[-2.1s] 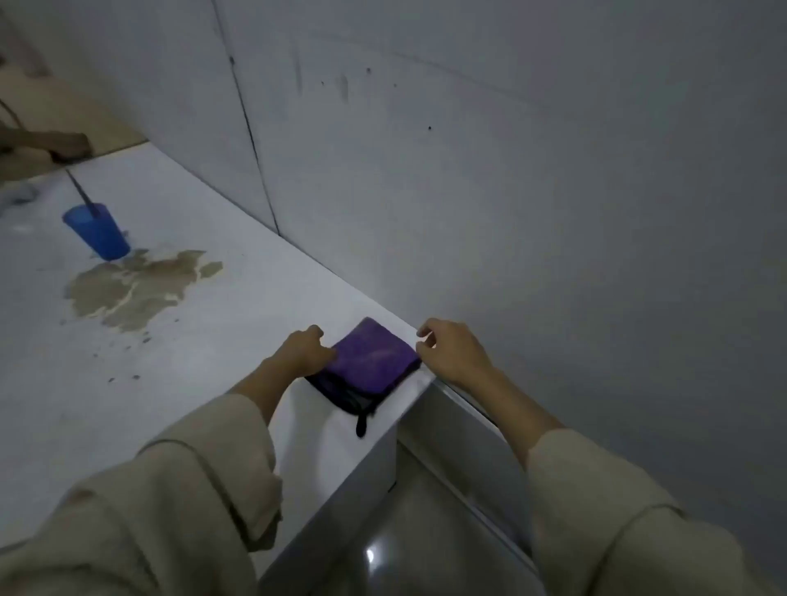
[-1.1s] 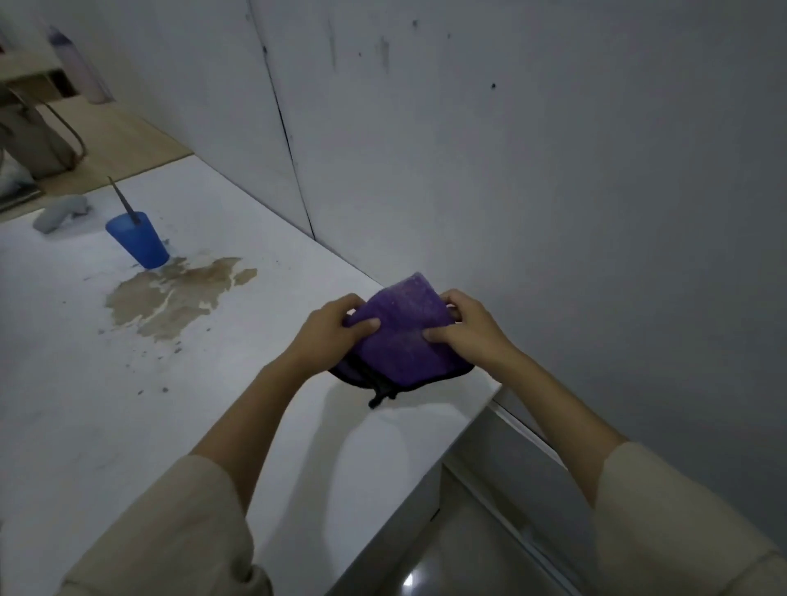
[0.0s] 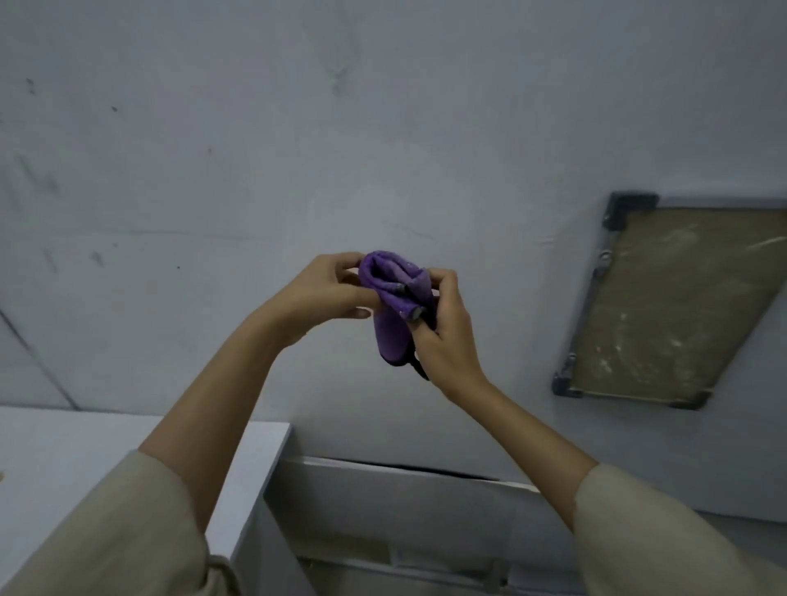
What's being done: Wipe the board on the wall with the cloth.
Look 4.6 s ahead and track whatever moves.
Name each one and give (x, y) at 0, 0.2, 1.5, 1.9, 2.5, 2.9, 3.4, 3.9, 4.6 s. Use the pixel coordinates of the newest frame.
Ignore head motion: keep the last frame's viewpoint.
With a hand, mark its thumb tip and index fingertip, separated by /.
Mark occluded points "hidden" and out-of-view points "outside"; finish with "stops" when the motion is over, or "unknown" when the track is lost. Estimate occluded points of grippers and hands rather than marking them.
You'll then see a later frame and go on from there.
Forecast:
purple cloth: (397, 301) (413, 299) (636, 381) outside outside outside outside outside (780, 259)
left hand: (379, 301)/(394, 278) (404, 276)/(398, 270) (626, 342)/(609, 328) outside/(771, 322) outside/(754, 250) (634, 252)/(648, 193) (627, 242)/(640, 187) (631, 267)/(643, 188) (605, 287)/(641, 191)
right hand: (404, 304)/(410, 281) (424, 288)/(428, 266) (639, 348)/(669, 344) outside (769, 317)/outside (770, 264)/outside (786, 278)/outside (781, 272)/outside (771, 280)/(778, 237)

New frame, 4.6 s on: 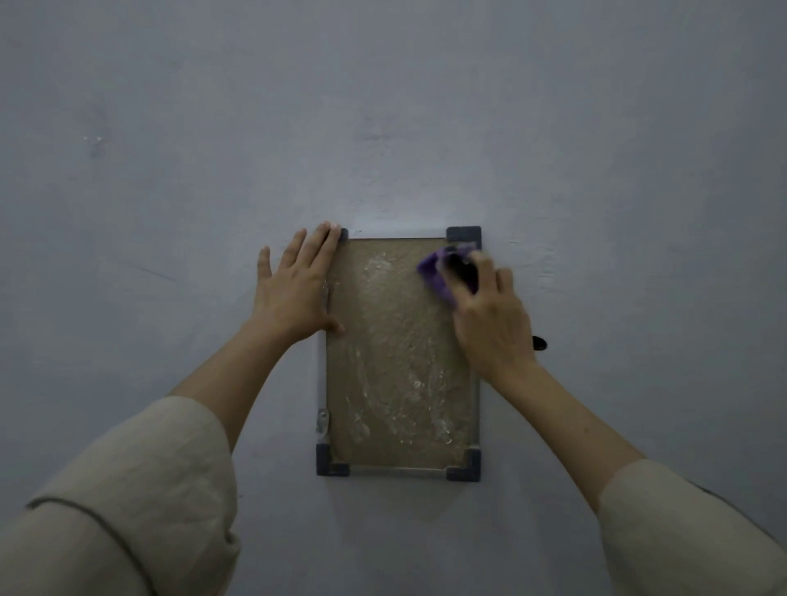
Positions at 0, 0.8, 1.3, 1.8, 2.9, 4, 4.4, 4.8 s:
purple cloth: (448, 270) (430, 254) (457, 243) (442, 286) (481, 280) (433, 325) (445, 293) (448, 291)
right hand: (464, 299)/(450, 258) (437, 282)/(425, 237) (474, 274)/(457, 235) (470, 316)/(449, 292) (507, 319)/(482, 278) (461, 354)/(446, 339) (470, 318)/(447, 286) (435, 318)/(466, 249)

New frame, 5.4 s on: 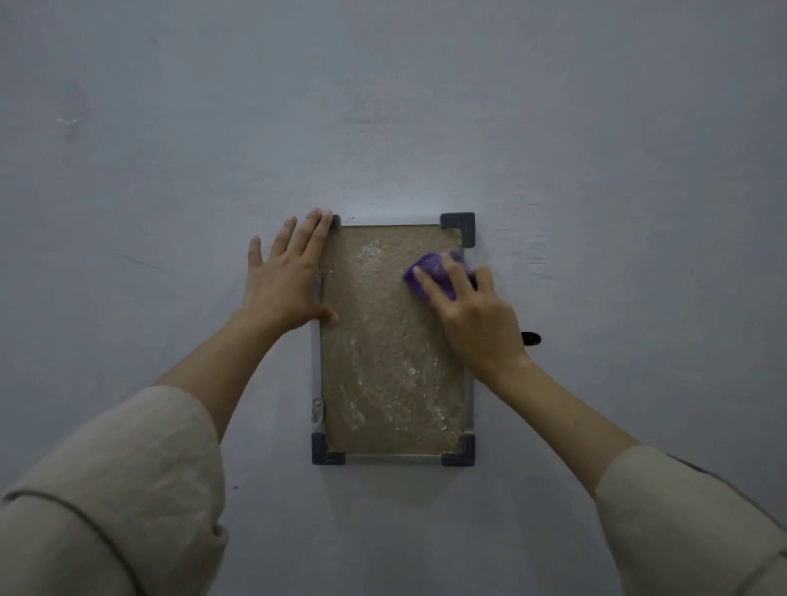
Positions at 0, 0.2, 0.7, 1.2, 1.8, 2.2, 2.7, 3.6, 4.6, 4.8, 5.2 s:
purple cloth: (434, 275) (446, 249) (442, 236) (414, 245) (395, 246) (437, 236) (450, 260) (449, 311) (451, 336) (463, 293) (427, 277)
right hand: (456, 310)/(431, 275) (469, 270)/(445, 235) (452, 257)/(440, 226) (430, 262)/(414, 231) (404, 262)/(389, 231) (450, 253)/(432, 222) (464, 278)/(443, 245) (477, 339)/(451, 304) (489, 368)/(455, 339) (482, 315)/(458, 281) (438, 294)/(419, 261)

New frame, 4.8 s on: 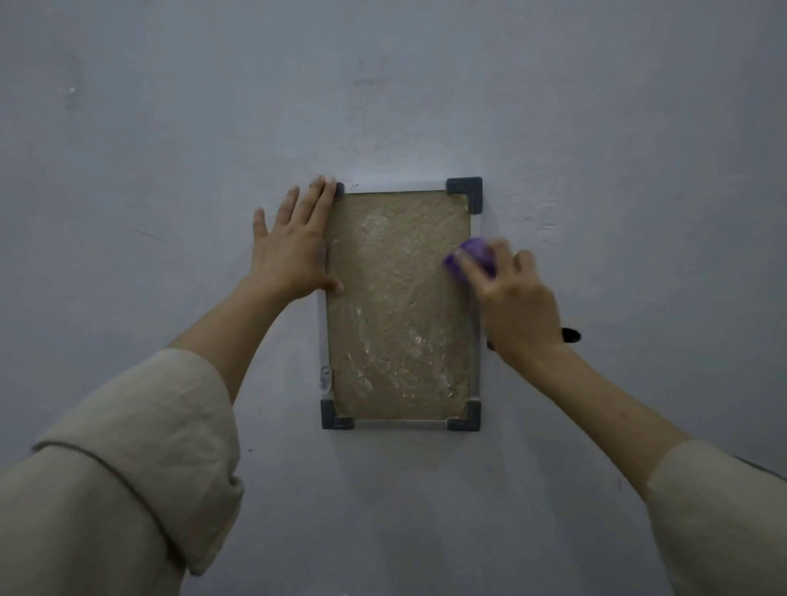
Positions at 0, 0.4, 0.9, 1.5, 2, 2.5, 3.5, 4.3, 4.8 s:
purple cloth: (470, 261) (433, 245) (393, 237) (365, 236) (367, 217) (372, 259) (345, 217) (346, 201) (329, 224)
left hand: (345, 285)/(327, 177) (344, 285)/(327, 176) (343, 283)/(327, 176) (336, 293)/(327, 177) (333, 288)/(317, 180) (358, 241)/(348, 214) (348, 240)/(352, 183) (332, 222)/(351, 184) (323, 254)/(341, 212)
right hand: (488, 282)/(465, 249) (444, 262)/(425, 229) (405, 251)/(390, 219) (369, 257)/(353, 229) (380, 231)/(369, 199) (363, 252)/(385, 194) (460, 292)/(455, 181) stops

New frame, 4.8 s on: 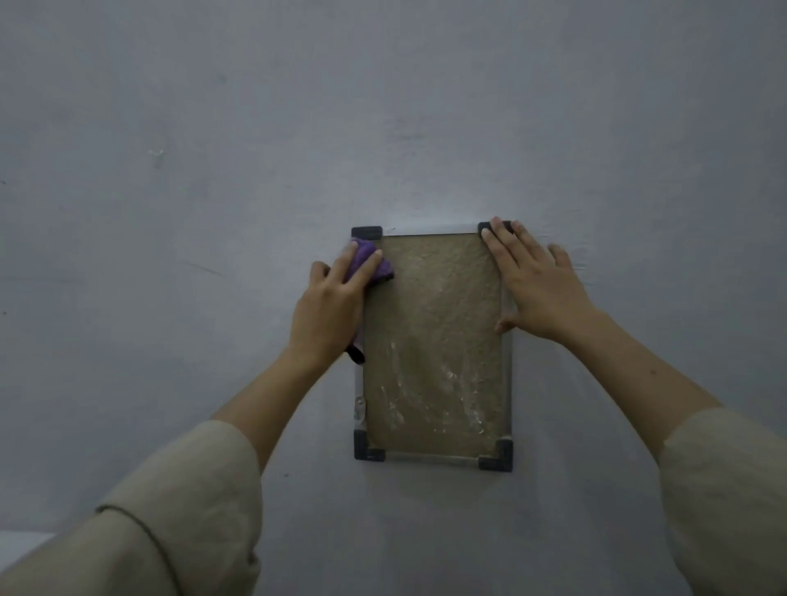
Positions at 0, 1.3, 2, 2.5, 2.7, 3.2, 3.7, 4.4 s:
purple cloth: (368, 264) (376, 333) (379, 359) (365, 359) (364, 353) (379, 356) (367, 303) (377, 280)
left hand: (362, 291)/(379, 253) (343, 362)/(389, 330) (347, 390)/(393, 362) (338, 383)/(379, 356) (343, 388)/(377, 354) (346, 378)/(392, 354) (344, 329)/(382, 300) (350, 301)/(391, 276)

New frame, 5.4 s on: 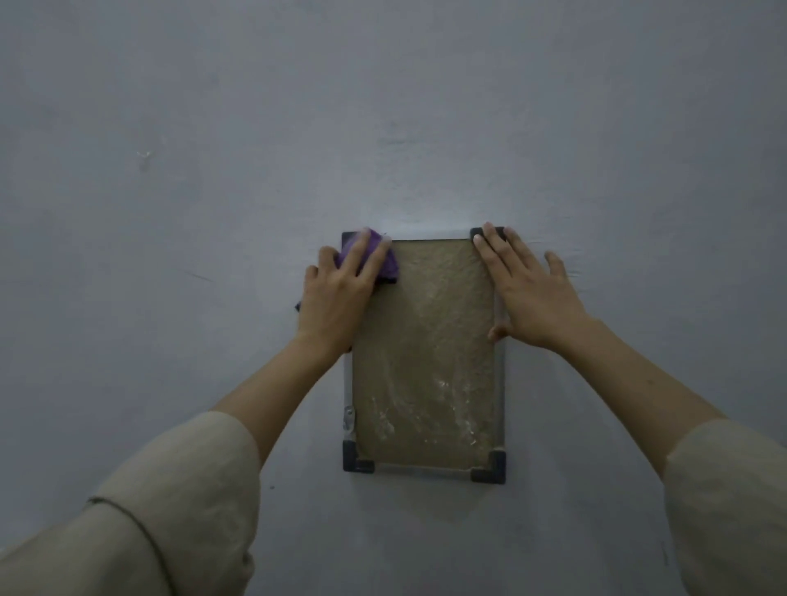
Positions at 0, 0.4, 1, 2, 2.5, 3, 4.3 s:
purple cloth: (370, 257) (375, 256) (462, 271) (382, 360) (353, 354) (378, 389) (445, 361)
left hand: (354, 279)/(381, 232) (357, 270)/(388, 236) (442, 287)/(487, 258) (354, 387)/(397, 356) (329, 389)/(364, 348) (345, 408)/(389, 379) (419, 378)/(461, 354)
right hand: (484, 335)/(482, 230) (484, 338)/(483, 227) (484, 337)/(494, 220) (486, 334)/(486, 235) (485, 402)/(490, 302) (489, 414)/(490, 310) (491, 409)/(489, 309)

